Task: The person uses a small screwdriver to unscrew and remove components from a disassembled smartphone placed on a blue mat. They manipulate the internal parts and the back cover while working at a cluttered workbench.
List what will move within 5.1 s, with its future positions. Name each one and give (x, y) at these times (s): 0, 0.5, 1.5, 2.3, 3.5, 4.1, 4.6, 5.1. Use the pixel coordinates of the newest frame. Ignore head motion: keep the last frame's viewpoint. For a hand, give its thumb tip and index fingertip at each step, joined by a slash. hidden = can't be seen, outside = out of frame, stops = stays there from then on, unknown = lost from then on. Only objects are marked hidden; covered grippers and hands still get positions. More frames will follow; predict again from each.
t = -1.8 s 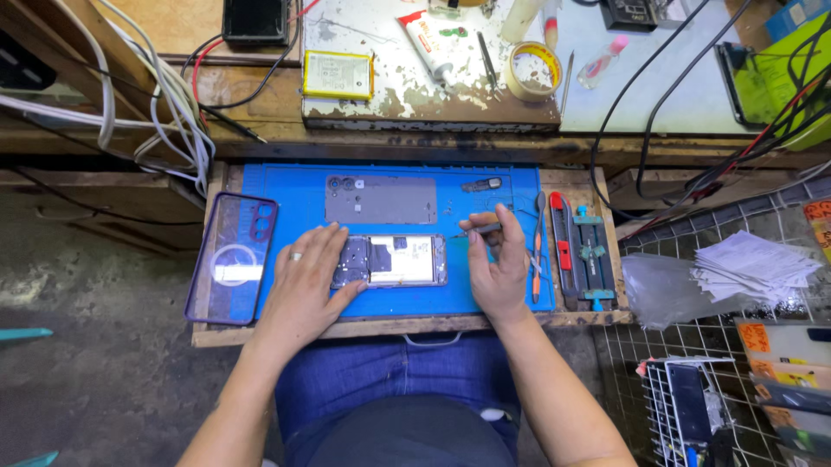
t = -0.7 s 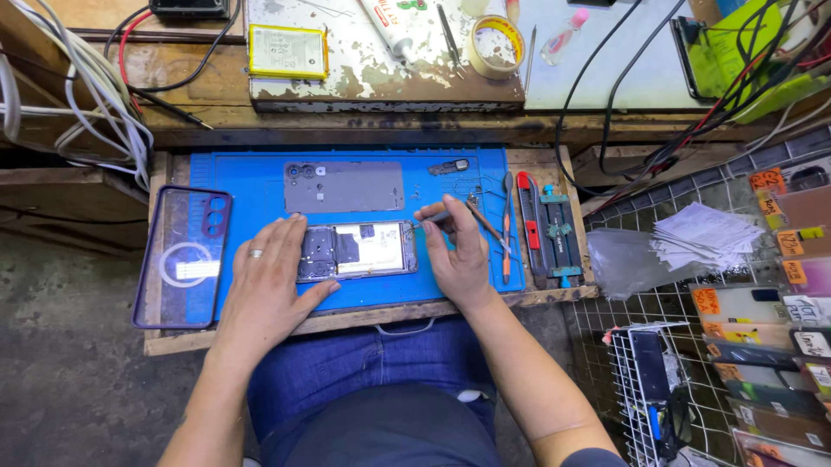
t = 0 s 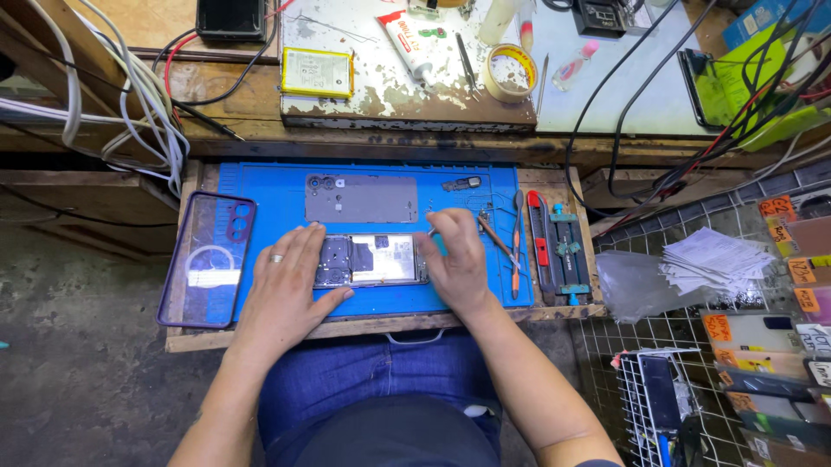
small precision screwdriver: (438, 230) (439, 227) (437, 225) (457, 218) (495, 210) (456, 226) (450, 238) (452, 246)
left hand: (349, 293)/(318, 226) (348, 292)/(318, 228) (350, 293)/(319, 227) (349, 292)/(319, 228) (438, 218)/(438, 219) (361, 291)/(343, 241) (356, 289)/(340, 233) (356, 289)/(338, 228)
right hand: (418, 234)/(431, 212) (429, 230)/(433, 209) (435, 231)/(437, 198) (449, 227)/(468, 194) (482, 217)/(514, 189) (446, 234)/(467, 206) (440, 247)/(462, 218) (442, 254)/(462, 226)

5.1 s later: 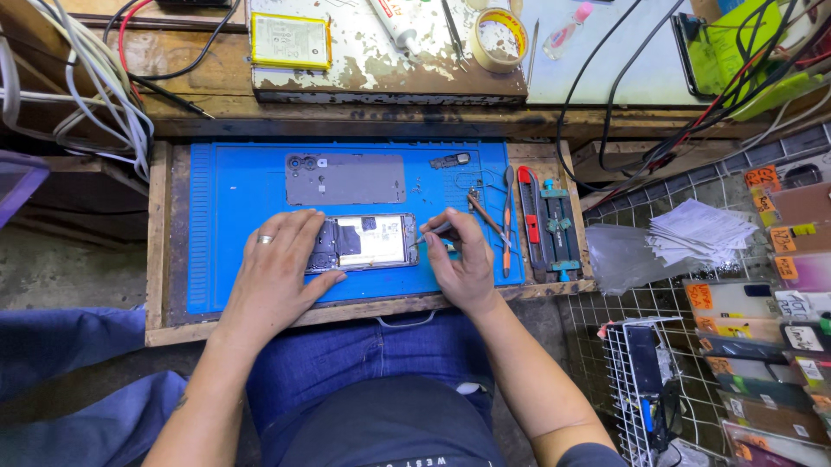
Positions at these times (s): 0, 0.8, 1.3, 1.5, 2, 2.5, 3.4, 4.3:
small precision screwdriver: (439, 230) (434, 232) (430, 229) (430, 229) (429, 231) (426, 230) (464, 217) (480, 202)
left hand: (340, 277)/(319, 214) (342, 278)/(318, 214) (342, 276)/(317, 212) (342, 278)/(318, 214) (341, 280)/(318, 218) (340, 279)/(317, 215) (346, 273)/(321, 218) (434, 214)/(430, 202)
right hand: (429, 238)/(449, 208) (422, 239)/(432, 215) (425, 234)/(425, 214) (427, 231)/(427, 209) (424, 241)/(422, 209) (423, 239)/(420, 211) (463, 223)/(480, 198) (474, 209)/(496, 183)

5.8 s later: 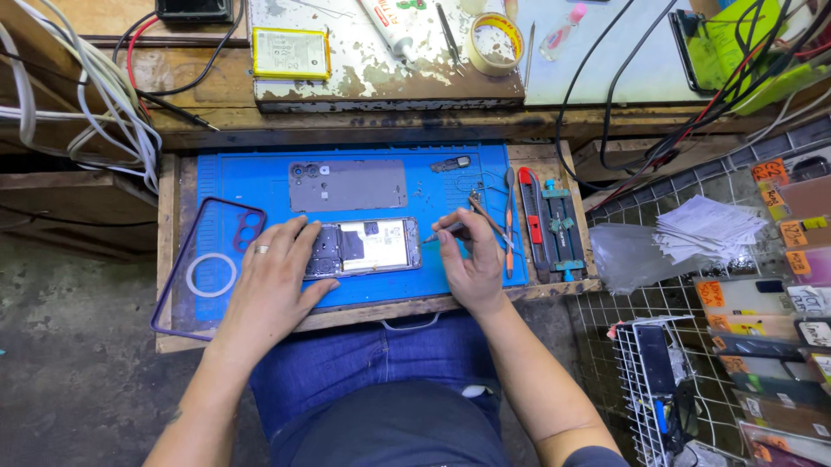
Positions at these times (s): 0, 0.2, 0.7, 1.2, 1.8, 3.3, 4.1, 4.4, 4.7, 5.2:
small precision screwdriver: (449, 228) (448, 232) (430, 235) (428, 236) (429, 231) (440, 241) (445, 229) (440, 226) (439, 231) (459, 230)
clear phone case with purple rim: (210, 270) (210, 270) (210, 270) (214, 258) (222, 231) stops
left hand: (333, 285)/(314, 224) (334, 283)/(314, 222) (331, 283)/(310, 228) (250, 280)/(187, 238) (268, 239)/(189, 210) (332, 282)/(301, 216) (330, 284)/(297, 216) (327, 274)/(303, 228) (330, 272)/(317, 240) (405, 265)/(404, 249)
right hand: (441, 234)/(461, 208) (441, 238)/(458, 211) (426, 242)/(429, 217) (418, 242)/(428, 220) (421, 239)/(431, 213) (427, 242)/(437, 223) (433, 234)/(440, 215) (438, 232)/(437, 203) (439, 239)/(439, 201) (458, 236)/(467, 200)

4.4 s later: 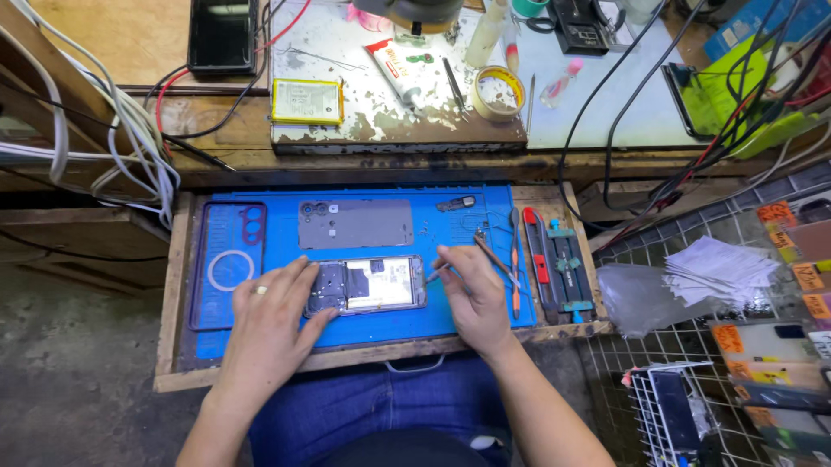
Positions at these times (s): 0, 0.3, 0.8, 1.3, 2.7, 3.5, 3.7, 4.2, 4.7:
small precision screwdriver: (443, 269) (442, 273) (462, 272) (468, 270) (459, 278) (447, 289) (440, 301) (442, 286) (445, 293)
left hand: (330, 316)/(309, 269) (333, 313)/(322, 281) (408, 307)/(408, 291) (423, 287)/(420, 283) (355, 300)/(350, 257) (341, 321)/(330, 267) (341, 318)/(328, 267) (340, 320)/(326, 276) (342, 322)/(326, 278)
right hand: (441, 274)/(439, 246) (441, 281)/(442, 244) (461, 279)/(469, 243) (468, 273)/(485, 242) (451, 284)/(472, 257) (441, 293)/(455, 270) (426, 302)/(435, 283) (441, 291)/(444, 264) (439, 292)/(442, 274)

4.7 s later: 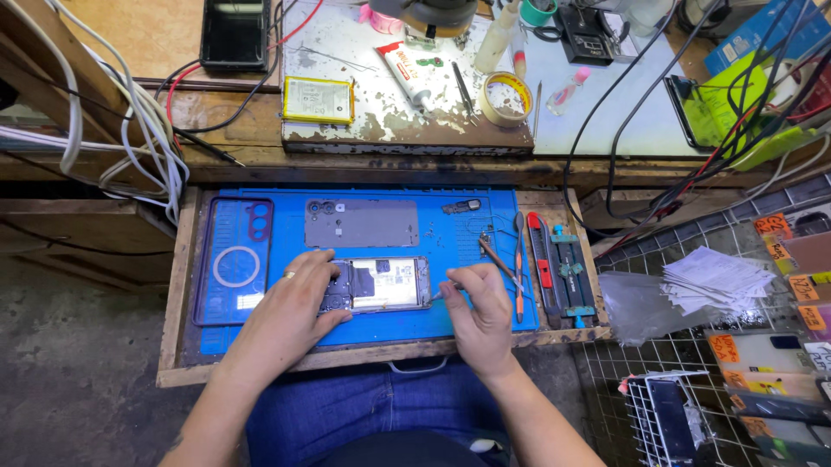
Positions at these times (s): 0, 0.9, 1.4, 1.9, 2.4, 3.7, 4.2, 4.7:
left hand: (346, 318)/(331, 274) (344, 317)/(331, 269) (342, 316)/(331, 272) (343, 318)/(332, 268) (302, 310)/(296, 290) (357, 311)/(355, 287) (400, 319)/(398, 298) (342, 316)/(323, 275)
right hand: (444, 288)/(448, 270) (428, 296)/(437, 268) (443, 298)/(437, 271) (435, 293)/(437, 265) (441, 289)/(444, 270) (456, 297)/(477, 261) (449, 300)/(468, 266) (438, 304)/(449, 281)

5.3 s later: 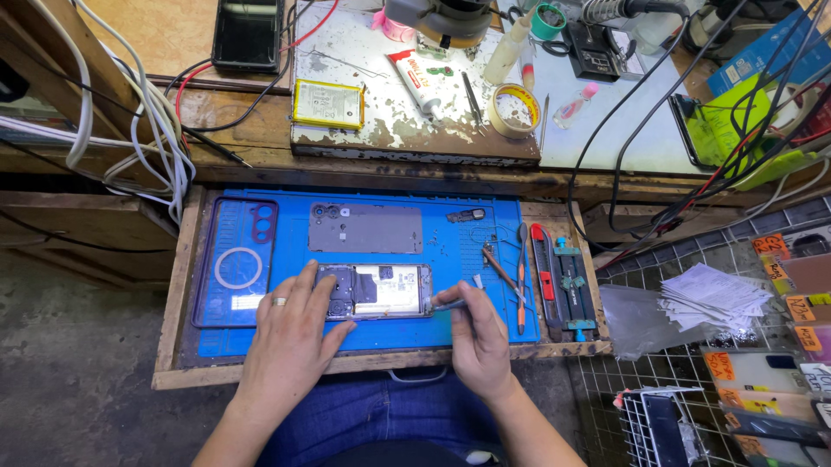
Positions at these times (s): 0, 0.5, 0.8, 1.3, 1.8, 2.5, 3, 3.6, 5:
small precision screwdriver: (451, 305) (478, 295) (485, 300) (490, 298) (506, 299) (502, 301) (461, 285) (464, 285) (454, 283)
opened smartphone with exposed battery: (374, 292) (375, 293) (374, 293) (374, 293) (374, 293) (374, 293) (372, 294) (413, 296) (405, 298)
left hand: (351, 326)/(326, 277) (352, 327)/(327, 278) (411, 320)/(402, 315) (433, 310)/(427, 311) (442, 268)/(436, 267) (417, 275)/(420, 260) (336, 328)/(323, 269) (376, 331)/(360, 274) (374, 314)/(337, 248)
right hand: (452, 312)/(458, 283) (467, 305)/(498, 275) (473, 307)/(506, 278) (479, 305)/(516, 276) (496, 302)/(535, 278) (491, 307)/(532, 283) (448, 293)/(479, 265) (456, 293)/(488, 265) (444, 294)/(474, 261)

